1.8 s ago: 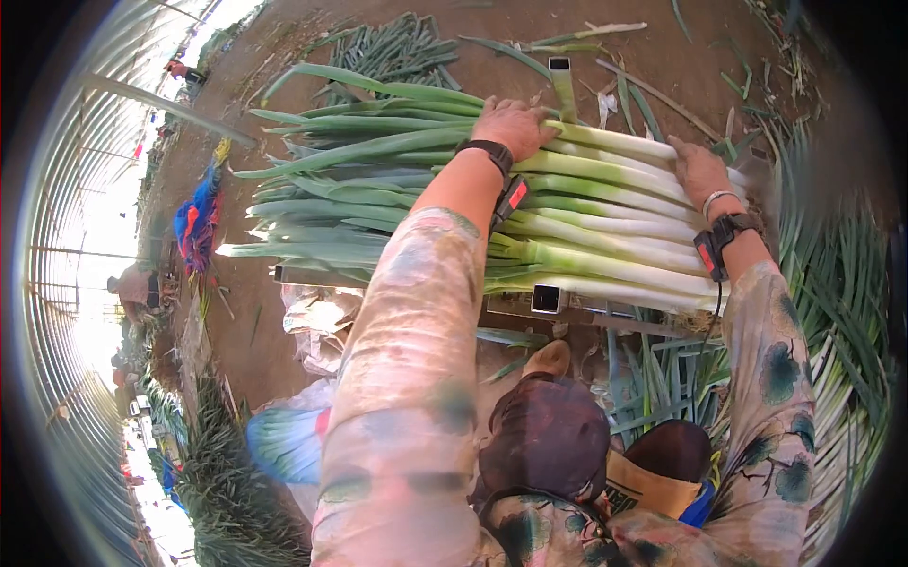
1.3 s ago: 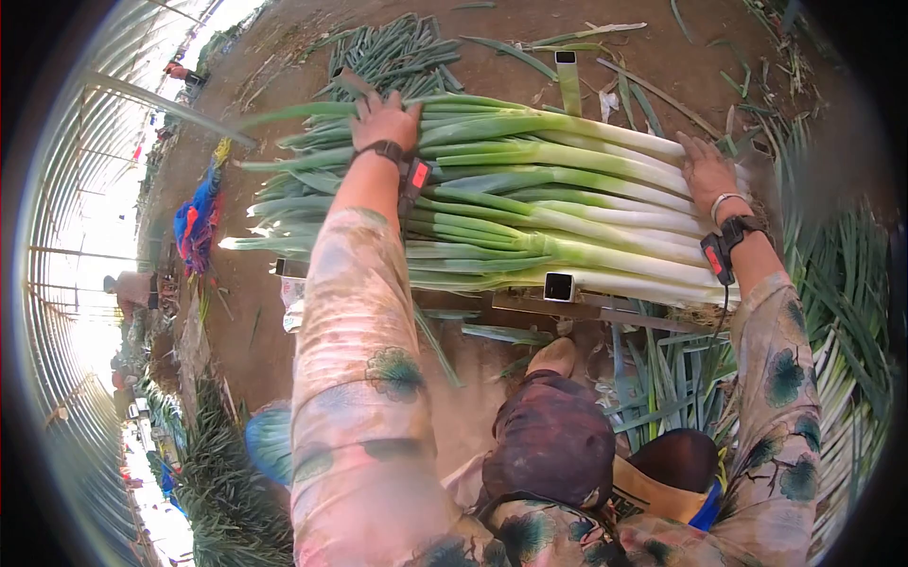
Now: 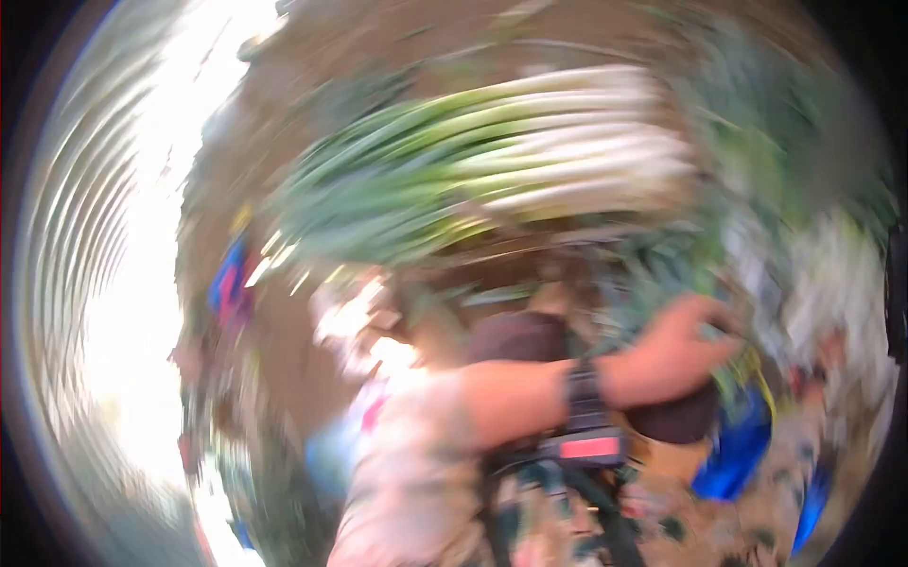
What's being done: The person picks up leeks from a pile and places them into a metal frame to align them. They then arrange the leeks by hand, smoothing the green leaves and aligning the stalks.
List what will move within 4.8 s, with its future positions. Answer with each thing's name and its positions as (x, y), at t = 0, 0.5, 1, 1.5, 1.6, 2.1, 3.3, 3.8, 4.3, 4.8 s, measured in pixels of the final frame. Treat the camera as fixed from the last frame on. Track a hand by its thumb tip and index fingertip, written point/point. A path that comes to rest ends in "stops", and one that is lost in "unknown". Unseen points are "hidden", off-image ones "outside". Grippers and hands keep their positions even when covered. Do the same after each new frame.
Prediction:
pair of leeks: hidden hidden hidden hidden hidden hidden (722, 219) (705, 225) (739, 257) (709, 203)
left hand: (727, 347)/(726, 333) (699, 314)/(694, 311) (679, 324)/(676, 322) (662, 320)/(659, 312) (657, 319)/(654, 310) (658, 302)/(659, 290) (764, 222)/(763, 222) (739, 216)/(733, 223) (758, 218)/(760, 225) (722, 178)/(732, 193)
right hand: (806, 332)/(810, 331) (763, 288)/(766, 283) (732, 303)/(734, 293) (699, 346)/(701, 330) (688, 356)/(691, 340) (662, 396)/(669, 373) (722, 465)/(759, 427) (737, 409)/(755, 403) (770, 529)/(778, 512) (812, 517)/(822, 512)

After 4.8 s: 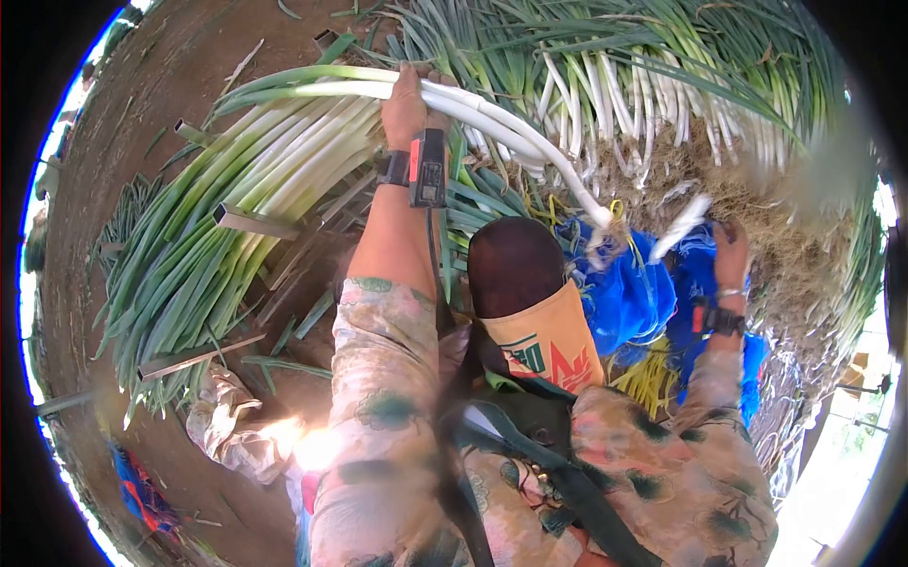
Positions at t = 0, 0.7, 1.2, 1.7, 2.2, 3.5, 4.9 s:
pair of leeks: (402, 85) (404, 94) (420, 105) (328, 96) (148, 209) (263, 172) hidden
left hand: (401, 62)/(414, 67) (472, 87)/(486, 92) (465, 93)/(471, 101) (301, 63)/(309, 62) (113, 251)/(127, 255) (231, 206)/(229, 196) (223, 208)/(224, 202)
right hand: (719, 222)/(726, 216) (596, 169)/(600, 153) (605, 230)/(598, 232) (611, 285)/(618, 243) (330, 107)/(312, 82) (376, 109)/(360, 98) (565, 129)/(570, 136)

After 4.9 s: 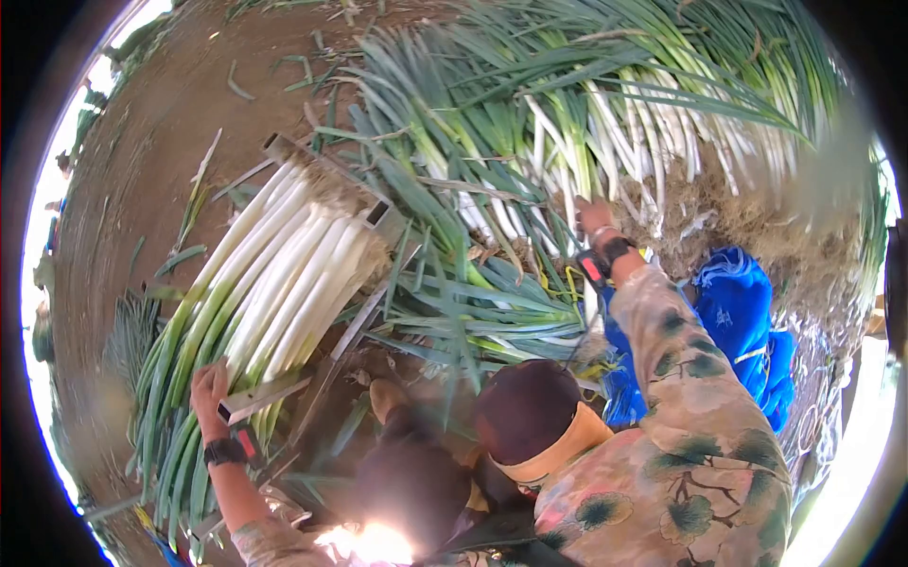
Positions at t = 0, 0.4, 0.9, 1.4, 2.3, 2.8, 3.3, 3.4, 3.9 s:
green and white leek: (575, 198) (389, 191) (185, 379) (207, 306) hidden hidden hidden hidden hidden
leek with fanned leaves: hidden hidden hidden hidden (597, 102) (534, 178) (404, 128) (308, 164) (197, 346)
left hand: (222, 371)/(221, 362) (220, 360)/(217, 363) (222, 367)/(216, 367) (221, 366)/(206, 355) (217, 368)/(201, 360) (218, 368)/(205, 358) (214, 355)/(209, 359) stops
right hand: (571, 199)/(577, 203) (432, 269)/(434, 255) (196, 359)/(186, 347) (241, 290)/(237, 280) (609, 147)/(620, 138) (538, 257)/(536, 256) (447, 198)/(447, 183) (368, 233)/(368, 209) (232, 294)/(227, 282)

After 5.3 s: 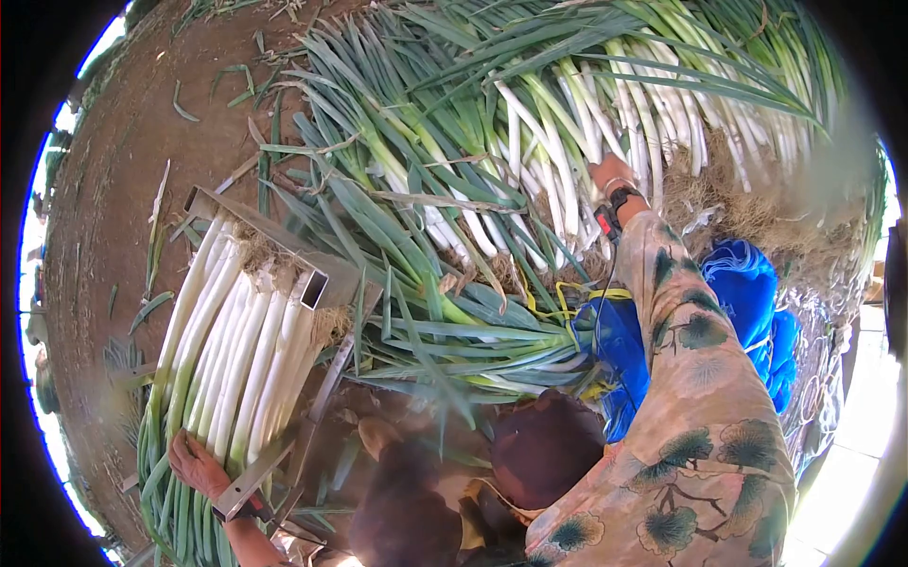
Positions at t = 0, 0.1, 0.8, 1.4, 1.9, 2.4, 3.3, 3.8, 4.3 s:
thick leafy leek: (579, 96) (568, 112) (512, 223) (512, 223) (512, 223) (512, 223) (539, 206) (616, 251) (723, 432)
long green and white leek: hidden hidden (534, 227) (520, 247) (155, 395) (190, 387) (196, 352) (196, 352) hidden
left hand: (188, 437)/(180, 431) (187, 437)/(180, 431) (187, 437)/(178, 430) (186, 430)/(183, 430) (186, 439)/(181, 440) (187, 438)/(176, 436) (186, 425)/(172, 415) (185, 424)/(168, 412) (185, 481)/(177, 459)
right hand: (587, 165)/(601, 164) (565, 173)/(580, 171) (566, 268)/(580, 243) (550, 309)/(548, 313) (169, 446)/(152, 428) (202, 375)/(190, 361) (534, 234)/(550, 226) (627, 280)/(614, 287) (722, 458)/(680, 463)

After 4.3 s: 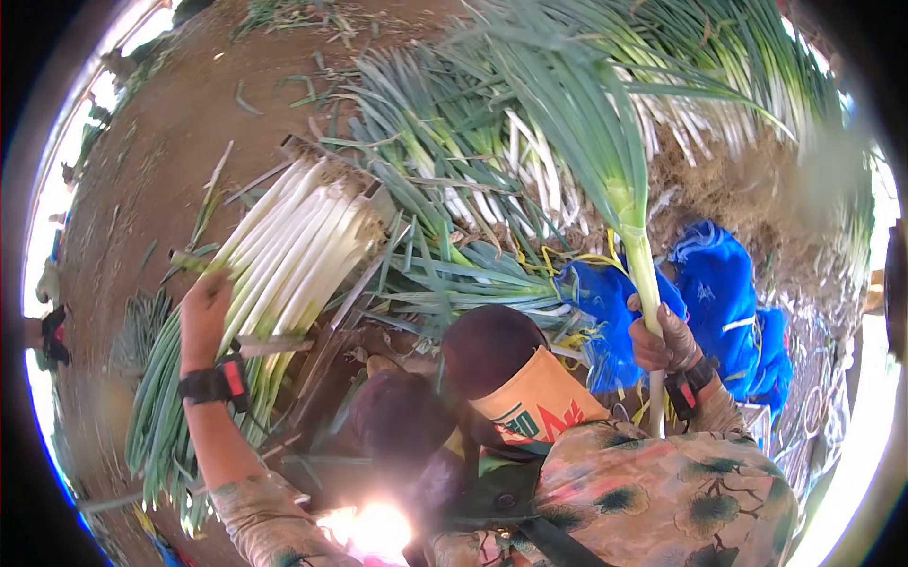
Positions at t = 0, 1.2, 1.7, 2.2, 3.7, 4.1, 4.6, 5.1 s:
thick leafy leek: (634, 234) (178, 358) (240, 377) (235, 387) (249, 382) (249, 382) hidden hidden
leek with a bent leaf: hidden hidden hidden hidden hidden hidden (497, 271) (602, 198)
left hand: (229, 289)/(229, 276) (176, 362)/(180, 345) (258, 358)/(245, 350) (230, 370)/(220, 361) (400, 265)/(377, 248) (399, 254)/(384, 241) (430, 231)/(420, 220) (497, 246)/(482, 231)
right hand: (666, 299)/(629, 308) (379, 262)/(365, 239) (345, 238)/(328, 228) (349, 238)/(330, 225) (526, 244)/(531, 236) (523, 286)/(529, 278) (518, 300)/(524, 284) (591, 174)/(596, 169)

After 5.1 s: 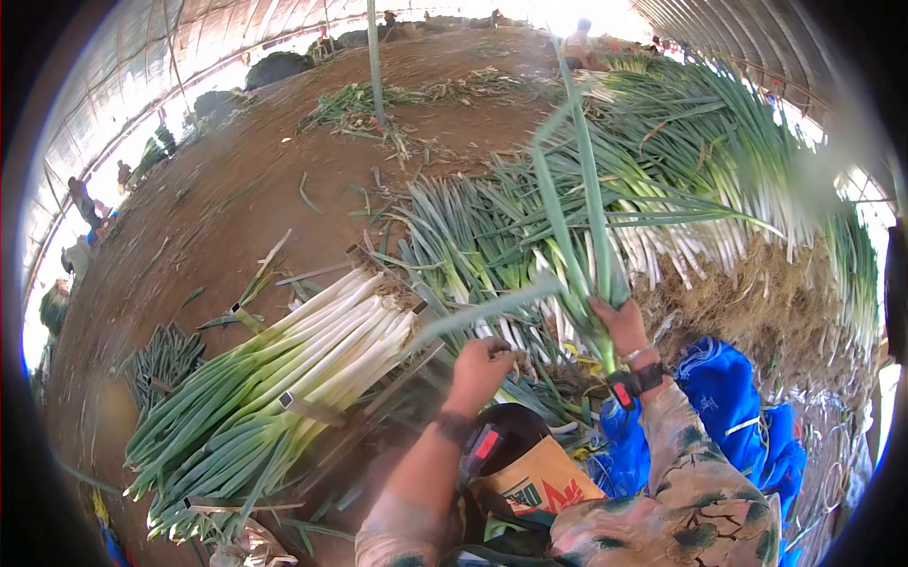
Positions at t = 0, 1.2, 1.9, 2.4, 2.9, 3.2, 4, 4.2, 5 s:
leek with a bent leaf: (599, 323) (429, 331) (281, 339) (267, 382) (282, 392) (278, 397) (251, 410) (250, 420) (266, 405)
left hand: (515, 358)/(506, 347) (414, 314)/(422, 310) (230, 322)/(233, 312) (255, 386)/(252, 391) (285, 395)/(282, 385) (287, 398)/(289, 390) (207, 416)/(207, 422) (200, 428)/(196, 431) (203, 435)/(200, 437)
right hand: (590, 304)/(596, 301) (576, 387)/(580, 370) (471, 368)/(459, 344) (357, 323)/(353, 305) (371, 337)/(368, 325) (363, 336)/(358, 323) (351, 334)/(344, 313) stops

